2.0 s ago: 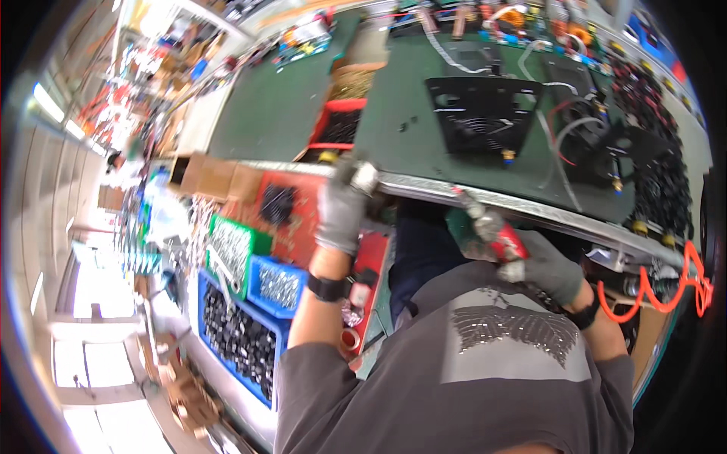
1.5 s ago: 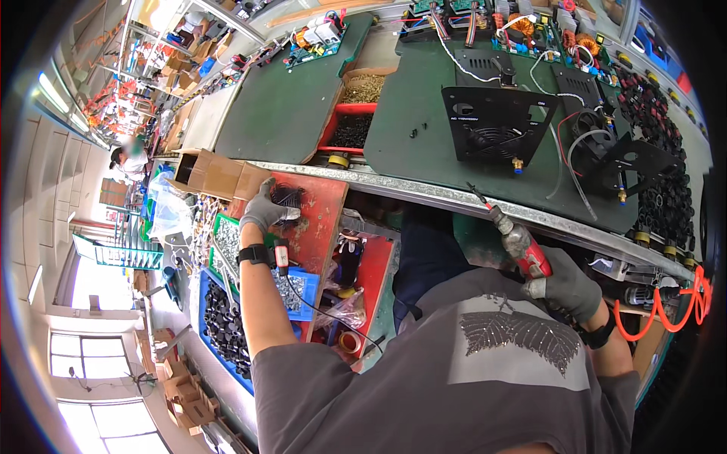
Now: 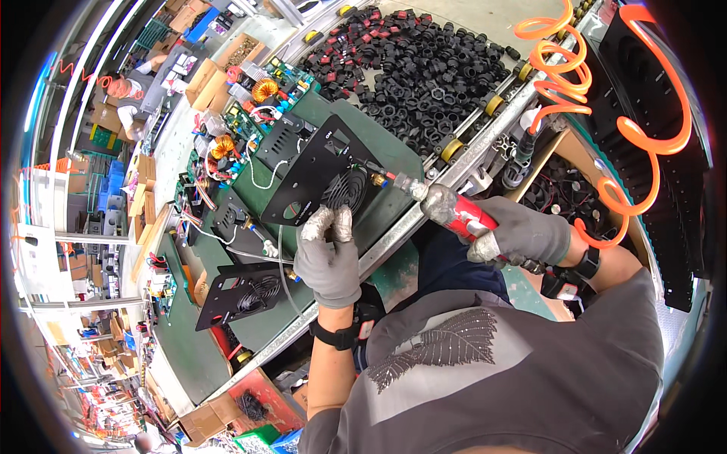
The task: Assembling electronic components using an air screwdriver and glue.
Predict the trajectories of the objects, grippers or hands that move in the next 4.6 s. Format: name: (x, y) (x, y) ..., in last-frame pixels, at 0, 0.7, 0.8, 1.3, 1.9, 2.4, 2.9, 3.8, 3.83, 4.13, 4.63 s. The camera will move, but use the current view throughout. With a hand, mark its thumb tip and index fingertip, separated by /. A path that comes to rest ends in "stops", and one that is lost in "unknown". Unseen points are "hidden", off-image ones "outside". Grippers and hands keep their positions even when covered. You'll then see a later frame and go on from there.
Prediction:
red and silver air screwdriver: (454, 211) (451, 212) (453, 213) (465, 189) (466, 197) (473, 200) (479, 197) (499, 194) (498, 195) (491, 190) (468, 204)
black cooling fan with red wire: (308, 172) (308, 172) (308, 172) (308, 172) (318, 171) (240, 136) (314, 156) (347, 178) (344, 179) (316, 187) (309, 201)
black L-shaped metal chassis: (323, 175) (321, 174) (319, 173) (335, 179) (335, 179) (335, 179) (335, 179) (350, 176) (348, 177) (324, 174) (335, 178)
left hand: (346, 212)/(325, 213) (354, 211)/(324, 209) (355, 213)/(319, 214) (297, 208)/(308, 195) (305, 163)/(298, 163) (287, 135)/(253, 125) (339, 159)/(332, 130) (349, 170)/(357, 149) (345, 168)/(356, 151) (329, 220)/(334, 181) (355, 200)/(340, 174)
right hand: (469, 254)/(470, 241) (467, 260)/(475, 247) (468, 259)/(473, 250) (488, 240)/(490, 226) (485, 237)/(488, 226) (486, 242)/(481, 229) (491, 242)/(489, 226) (500, 250)/(493, 211) (501, 250)/(493, 211) (504, 250)/(496, 220) (487, 256)/(489, 239)

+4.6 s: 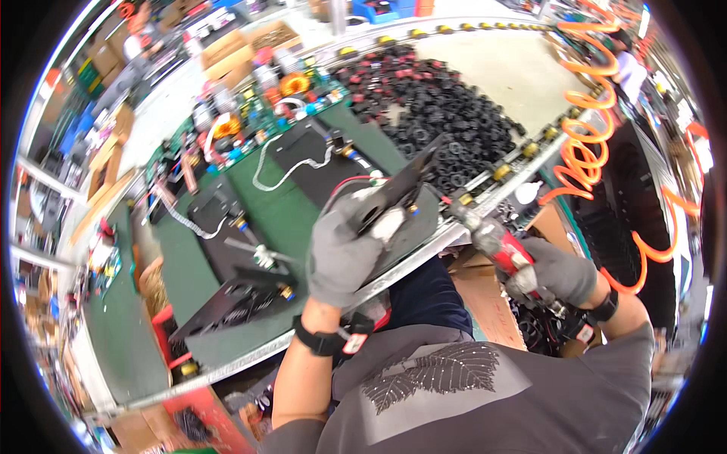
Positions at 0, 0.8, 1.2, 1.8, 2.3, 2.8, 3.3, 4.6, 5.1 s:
red and silver air screwdriver: (500, 246) (381, 325) (360, 334) (397, 321) (457, 289) (444, 284) (443, 282) (368, 323) (383, 317)
black wire fan grille: (401, 206) (401, 206) (401, 206) (401, 206) (404, 203) (412, 201) (416, 206) (409, 211) (409, 211)
left hand: (409, 218)/(393, 188) (217, 306)/(207, 309) (250, 331)/(252, 314) (303, 301)/(305, 282) (372, 228)/(341, 204) (378, 222)/(358, 226) (390, 222)/(365, 223) (264, 322)/(274, 320) (306, 292)/(315, 303)
right hand: (513, 291)/(508, 279) (412, 353)/(406, 333) (394, 363)/(374, 344) (427, 353)/(416, 341) (473, 330)/(460, 311) (456, 318)/(450, 308) (457, 327)/(449, 315) (392, 349)/(389, 339) (403, 345)/(393, 331)

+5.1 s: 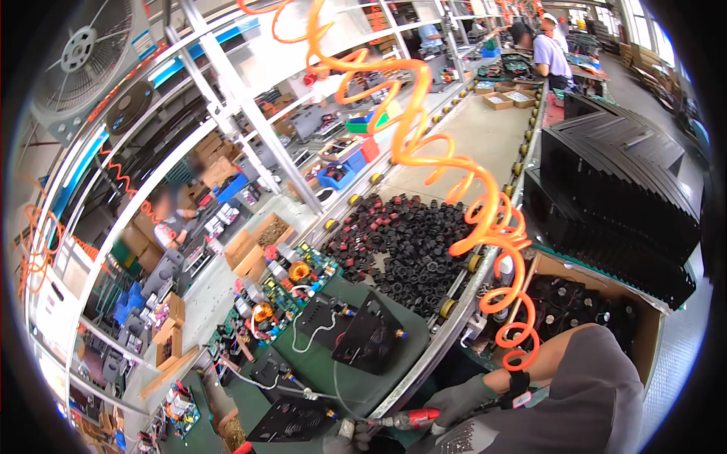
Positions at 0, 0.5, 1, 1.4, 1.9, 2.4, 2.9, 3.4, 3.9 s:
red and silver air screwdriver: (412, 419) (424, 412) (441, 382) (436, 383) (449, 391) (395, 427) (405, 425) (439, 398) (453, 351)
left hand: (346, 418)/(357, 424) (356, 403)/(371, 412) (360, 372)/(342, 355) (360, 369)/(354, 357) (341, 439)/(335, 436) (277, 450)/(268, 444) (334, 429)/(344, 427) (374, 396)/(380, 398) (382, 369)/(362, 345)
right hand: (434, 433)/(429, 426) (446, 428)/(445, 423) (458, 405)/(459, 397) (449, 407)/(454, 400) (468, 408)/(464, 400) (421, 442)/(417, 432) (435, 439)/(434, 430) (458, 417)/(455, 412) (465, 377)/(472, 370)

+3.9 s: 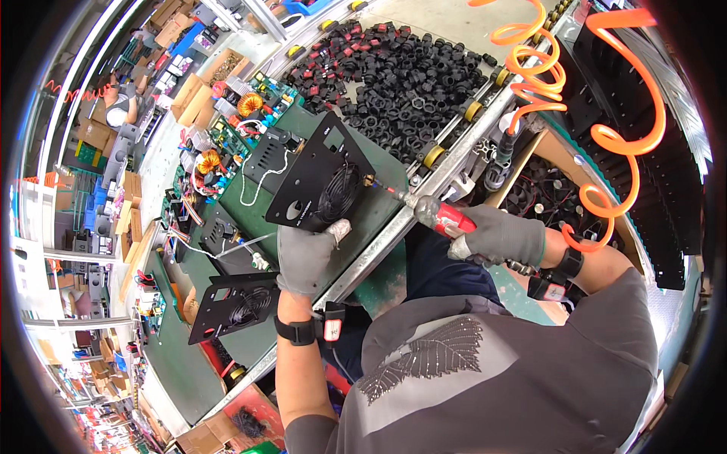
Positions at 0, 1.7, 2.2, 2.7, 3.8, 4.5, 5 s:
red and silver air screwdriver: (441, 216) (508, 215) stops
black wire fan grille: (338, 194) (331, 213) hidden hidden hidden hidden hidden
black cooling fan with red wire: hidden hidden (328, 240) (354, 286) hidden hidden hidden
black L-shaped metal chassis: (321, 176) (318, 198) (305, 240) (344, 278) (331, 225) (286, 234) (316, 227)
left hand: (349, 226)/(326, 191) (337, 236)/(319, 224) (335, 258)/(315, 247) (344, 279)/(326, 254) (342, 255)/(319, 233) (287, 418)/(285, 372) (331, 207)/(297, 163)
right hand: (452, 254)/(459, 246) (420, 133)/(426, 126) (356, 66)/(346, 60) (296, 82)/(290, 74) (284, 34)/(287, 33) (340, 192)/(329, 156) (325, 210)/(310, 183)

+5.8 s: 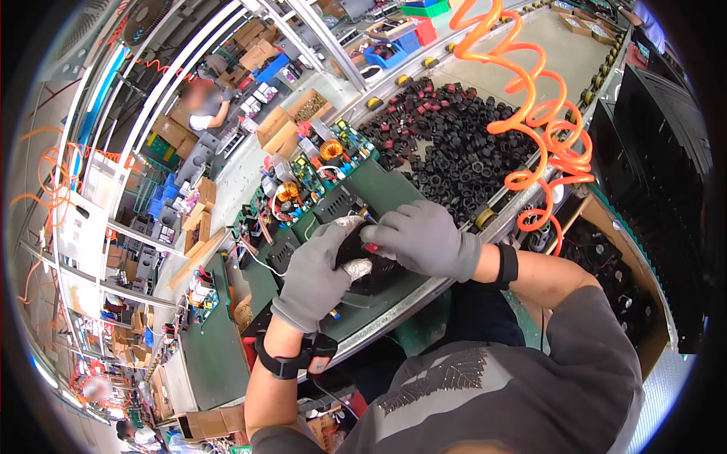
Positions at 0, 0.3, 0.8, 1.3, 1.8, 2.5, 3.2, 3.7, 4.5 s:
black L-shaped metal chassis: (366, 259) (376, 252) (356, 270) (336, 285) stops
black L-shaped metal chassis: (260, 330) (260, 330) (260, 330) (273, 331) (283, 332) (291, 328) (280, 326) stops
red rocker switch: (371, 246) (366, 251) (354, 259) (339, 270) stops
red rocker switch: hidden hidden hidden (272, 341) (295, 309) (287, 313) (279, 318) stops
left hand: (376, 259)/(360, 223) (378, 240)/(365, 220) (325, 328)/(331, 271) (249, 336)/(263, 309) (273, 310)/(274, 287) (283, 310)/(272, 300) (456, 277)/(455, 246) (429, 231)/(407, 218) (410, 244)/(443, 246)
right hand: (389, 250)/(371, 230) (381, 249)/(375, 213) (338, 333)/(263, 303) (290, 344)/(257, 324) (302, 313)/(303, 290) (290, 316)/(272, 284) (442, 133)/(445, 131) (444, 136)/(449, 126) (435, 155)/(437, 154)

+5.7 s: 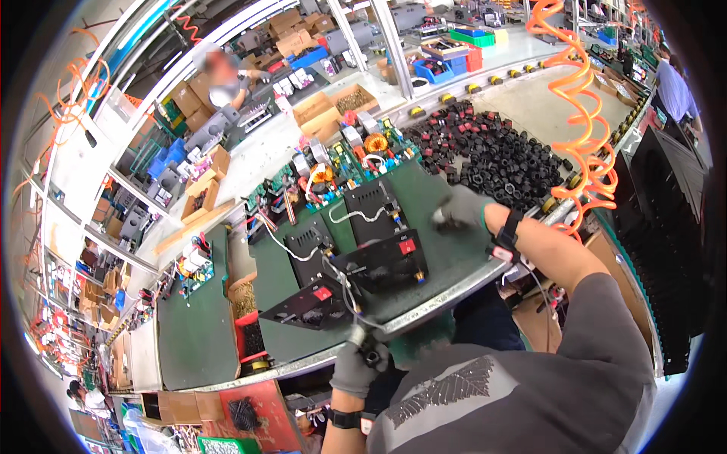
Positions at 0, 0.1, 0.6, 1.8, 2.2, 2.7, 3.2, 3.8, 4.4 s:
black L-shaped metal chassis: (307, 306) (307, 306) (307, 306) (291, 307) (289, 313) stops
black plastic cable glands: (370, 353) (349, 354) (318, 354) (279, 330) (260, 328) stops
left hand: (358, 328)/(376, 323) (331, 334)/(353, 329) (303, 344)/(304, 337) (255, 325)/(261, 319) (271, 324)/(258, 320) (265, 326)/(255, 322) stops
right hand: (434, 221)/(437, 219) (424, 198)/(427, 200) (375, 185)/(372, 191) (265, 304)/(260, 303) (261, 306)/(259, 303) (260, 309)/(258, 305) (256, 312)/(267, 306) (250, 310)/(262, 304) (257, 309)/(261, 301)

